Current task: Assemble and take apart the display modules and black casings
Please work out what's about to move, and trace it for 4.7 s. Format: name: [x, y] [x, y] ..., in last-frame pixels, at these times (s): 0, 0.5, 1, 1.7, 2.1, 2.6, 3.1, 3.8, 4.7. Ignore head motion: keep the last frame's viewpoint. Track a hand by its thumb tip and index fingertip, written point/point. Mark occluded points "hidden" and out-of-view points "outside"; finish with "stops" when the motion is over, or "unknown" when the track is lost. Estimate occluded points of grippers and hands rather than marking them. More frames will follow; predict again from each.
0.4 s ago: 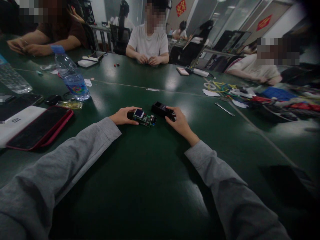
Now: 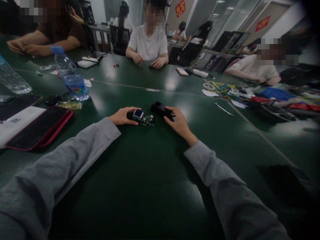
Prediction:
black plastic casing: [162, 111] [148, 111] [143, 118] [144, 117] [148, 110] [140, 118] [138, 120] [148, 113] [141, 116]
green circuit board display module: [143, 118] [143, 120] hidden hidden hidden [141, 111] [141, 118] hidden hidden
left hand: [135, 124]/[141, 109] [136, 124]/[140, 109] [136, 125]/[141, 106] [138, 126]/[140, 112] [144, 116]/[141, 100] [137, 103]/[148, 110] [139, 108]/[147, 107] [135, 101]/[148, 108] [130, 103]/[146, 107]
right hand: [166, 117]/[166, 108] [155, 119]/[154, 107] [151, 127]/[148, 115] [152, 120]/[154, 108] [152, 115]/[154, 109] [145, 125]/[139, 117] [142, 119]/[142, 116] [145, 121]/[152, 108] [141, 123]/[142, 109]

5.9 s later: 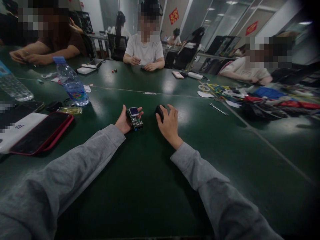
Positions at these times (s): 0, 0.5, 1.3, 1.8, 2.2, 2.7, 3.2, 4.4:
black plastic casing: [160, 113] [164, 115] [163, 114] [141, 120] [143, 120] [142, 118] [144, 118] [146, 115]
green circuit board display module: [135, 118] [142, 119] [141, 121] hidden hidden hidden hidden hidden
left hand: [125, 105]/[138, 106] [136, 107]/[141, 110] [133, 107]/[136, 110] [132, 105]/[137, 109] [141, 117]/[138, 109] [140, 113]/[139, 111] [141, 114]/[139, 106] [143, 115]/[138, 105]
right hand: [157, 115]/[159, 107] [142, 127]/[144, 112] [163, 119]/[167, 109] [145, 133]/[145, 116] [149, 125]/[151, 115] [147, 129]/[147, 118] [145, 128]/[151, 113] [147, 120]/[150, 112]

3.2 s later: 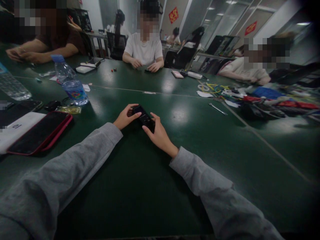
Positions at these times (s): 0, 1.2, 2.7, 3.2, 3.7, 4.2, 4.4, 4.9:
black plastic casing: [143, 118] [145, 115] [139, 113] stops
left hand: [140, 114]/[138, 105] [143, 114]/[138, 105] [137, 106]/[140, 110] [131, 101]/[139, 109] [131, 101]/[139, 106] [129, 101]/[139, 107] stops
right hand: [144, 128]/[151, 113] [147, 119]/[149, 112] [136, 122]/[146, 103] [138, 122]/[147, 103] [138, 123]/[145, 103] [138, 122]/[144, 103] [138, 123]/[142, 103] [138, 122]/[142, 105]

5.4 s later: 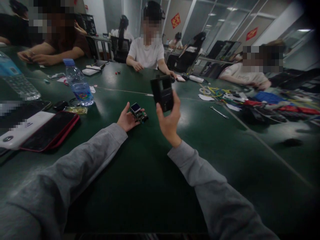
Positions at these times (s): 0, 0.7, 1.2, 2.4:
black plastic casing: [163, 93] [159, 113] [163, 113] [163, 113]
left hand: [130, 103]/[141, 108] [131, 103]/[143, 109] [136, 106]/[143, 111] [138, 108]/[146, 110]
right hand: [157, 109]/[169, 95] [156, 116]/[162, 103] [141, 126]/[145, 111] [143, 123]/[147, 110]

